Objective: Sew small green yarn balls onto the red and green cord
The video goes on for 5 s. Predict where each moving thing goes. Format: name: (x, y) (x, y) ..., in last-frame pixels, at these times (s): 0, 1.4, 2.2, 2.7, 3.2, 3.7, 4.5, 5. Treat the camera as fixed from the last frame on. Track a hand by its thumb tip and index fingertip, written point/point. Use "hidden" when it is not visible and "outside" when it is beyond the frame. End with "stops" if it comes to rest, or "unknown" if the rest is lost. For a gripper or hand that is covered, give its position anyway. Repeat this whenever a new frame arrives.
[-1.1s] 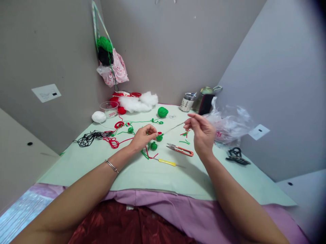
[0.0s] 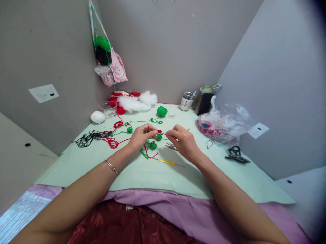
sewing needle with green thread: (165, 134) (165, 135) (170, 129) (165, 134) (174, 125) (189, 120) (164, 136) (164, 136)
right hand: (168, 135)/(166, 137) (165, 135)/(165, 135) (174, 128)/(173, 129) (168, 135)/(166, 138) (176, 127)/(175, 129) (195, 119)/(195, 121) (168, 137)/(167, 141) (168, 138)/(166, 141)

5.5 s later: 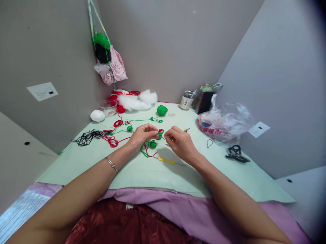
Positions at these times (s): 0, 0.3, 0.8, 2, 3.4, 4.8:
right hand: (168, 136)/(166, 140) (168, 136)/(166, 140) (166, 136)/(165, 141) (166, 133)/(166, 135) (167, 130)/(166, 132) (164, 132)/(165, 134)

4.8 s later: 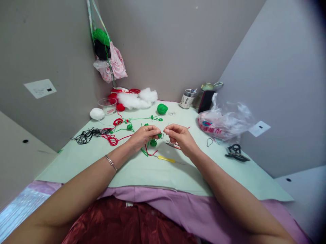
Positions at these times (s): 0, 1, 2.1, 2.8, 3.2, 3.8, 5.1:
small red and green crocheted piece: (159, 135) (154, 129) (158, 133) (159, 132) (159, 132) (160, 133) (163, 138)
sewing needle with green thread: (164, 131) (181, 132) (165, 134) (163, 132) (163, 132) (164, 133) (166, 134)
right hand: (165, 131)/(166, 132) (188, 125)/(186, 129) (168, 137)/(166, 139) (166, 134)/(163, 136) (168, 135)/(162, 134) (170, 134)/(164, 135) (169, 134)/(166, 136)

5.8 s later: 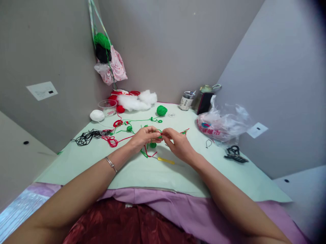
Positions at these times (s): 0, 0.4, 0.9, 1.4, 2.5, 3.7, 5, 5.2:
small red and green crocheted piece: (160, 137) (160, 140) (159, 139) (155, 132) (157, 132) (158, 133) (159, 136) (160, 136)
red-handled thread snips: (175, 147) (175, 147) (175, 147) (175, 147) (169, 135) stops
sewing needle with green thread: (162, 134) (161, 136) (164, 131) (180, 127) hidden hidden hidden hidden
right hand: (164, 137)/(162, 137) (163, 137)/(163, 140) (164, 130)/(163, 134) (185, 118)/(183, 121) (164, 135)/(163, 139) (162, 136)/(165, 140) stops

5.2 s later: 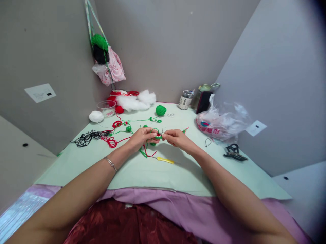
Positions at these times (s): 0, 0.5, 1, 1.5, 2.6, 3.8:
small red and green crocheted piece: (158, 136) (156, 134) (122, 121) hidden hidden (114, 131)
small red and green crocheted piece: (126, 123) (126, 123) (126, 123) (125, 122) (134, 116) (156, 135)
red-handled thread snips: (168, 137) (170, 134) (172, 153) stops
sewing needle with green thread: hidden hidden (169, 132) (168, 129) (173, 122) (166, 126)
left hand: (160, 134)/(157, 134) (159, 132)/(156, 132) (125, 115)/(124, 118) (124, 121)/(128, 120) (136, 119)/(134, 117) (163, 135)/(159, 138)
right hand: (163, 135)/(165, 142) (167, 130)/(165, 138) (171, 133)/(169, 135) (170, 132)/(168, 134) (176, 121)/(175, 120) (168, 125)/(166, 126)

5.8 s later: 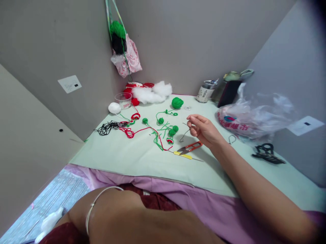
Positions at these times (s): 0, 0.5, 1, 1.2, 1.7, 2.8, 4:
small red and green crocheted piece: (170, 141) (170, 141) (170, 141) (170, 141) (170, 141) (173, 124) (176, 126)
sewing needle with green thread: (188, 120) (186, 121) (191, 117) (192, 115) (193, 115) (180, 125) (181, 125)
right hand: (190, 119)/(188, 119) (189, 120)/(186, 118) (192, 117)/(190, 114) (195, 116)/(193, 113) (195, 115)/(191, 113) (181, 126)/(179, 129) (183, 127)/(179, 129)

